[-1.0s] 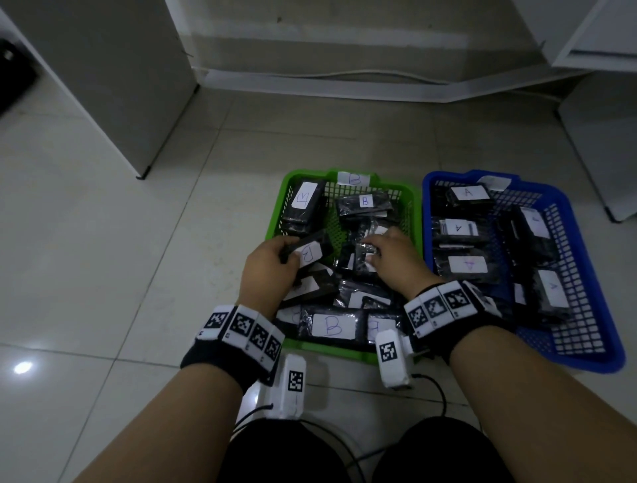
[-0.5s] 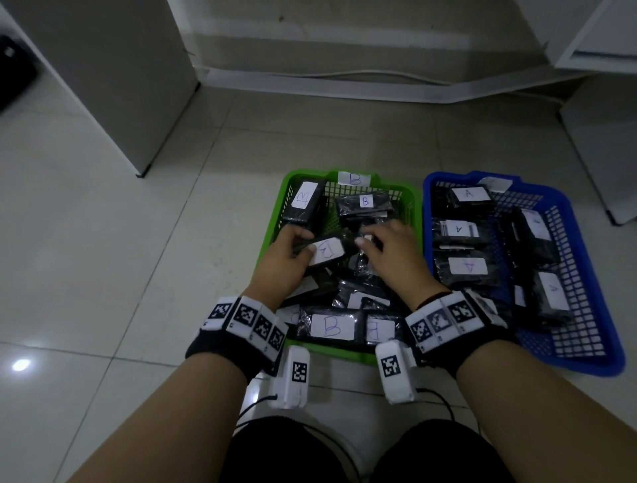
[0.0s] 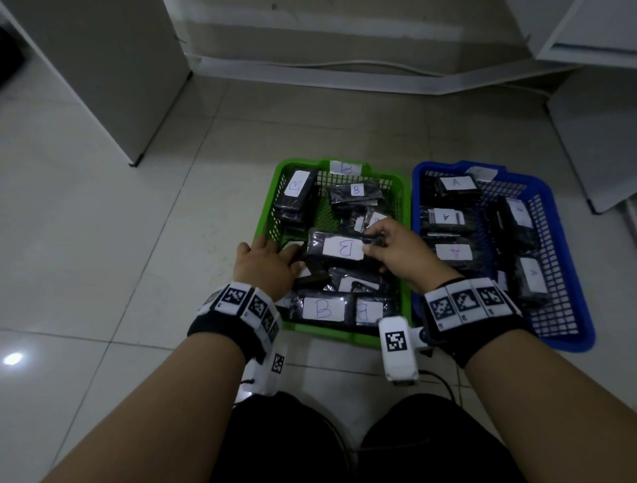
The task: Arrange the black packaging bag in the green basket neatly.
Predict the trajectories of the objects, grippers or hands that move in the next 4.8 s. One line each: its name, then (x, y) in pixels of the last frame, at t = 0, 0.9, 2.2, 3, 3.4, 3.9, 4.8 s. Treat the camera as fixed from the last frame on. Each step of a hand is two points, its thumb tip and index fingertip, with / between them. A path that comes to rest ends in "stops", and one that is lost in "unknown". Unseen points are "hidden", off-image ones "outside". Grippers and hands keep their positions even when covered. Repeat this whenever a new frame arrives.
black packaging bag with B label: (338, 247) (357, 248) stops
black packaging bag with large B label: (323, 309) (328, 304) (355, 288) (360, 272) (353, 293) (353, 293) (349, 296)
black packaging bag with white label: hidden (303, 245) (309, 260) stops
black packaging bag with large B label: (306, 276) (306, 276) (302, 299) (302, 301) (303, 298) (298, 293) (297, 299)
left hand: (301, 258)/(295, 244) (307, 261)/(294, 236) (299, 315)/(305, 276) (318, 294)/(301, 279) (312, 297)/(298, 278) (302, 286)/(309, 270) (319, 291)/(329, 272)
right hand: (359, 246)/(364, 236) (341, 319)/(343, 293) (363, 300)/(363, 279) (363, 291)/(362, 256) (359, 315)/(355, 264) (361, 306)/(348, 277) (357, 329)/(347, 285)

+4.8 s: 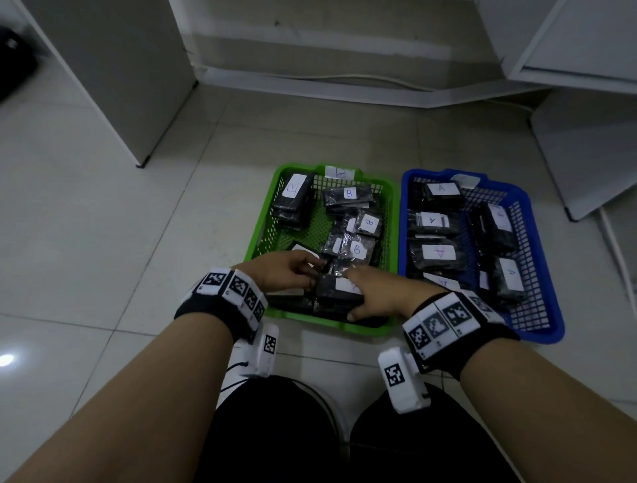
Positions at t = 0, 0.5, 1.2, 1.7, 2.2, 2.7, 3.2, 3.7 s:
black packaging bag with white label: (304, 253) (312, 238) (291, 256) (304, 260) (318, 262) (314, 261) (303, 258) (311, 264)
left hand: (312, 284)/(322, 267) (262, 244)/(276, 224) (260, 253)/(273, 222) (287, 250)/(295, 250) (312, 257)/(323, 242) (325, 249)/(331, 248) (325, 285)/(330, 281) (316, 273)/(316, 263)
right hand: (347, 320)/(339, 280) (304, 259)/(315, 245) (293, 261)/(281, 244) (362, 248)/(347, 233) (351, 256)/(341, 241) (372, 243)/(365, 240) (358, 274)/(361, 259) (372, 261)/(367, 259)

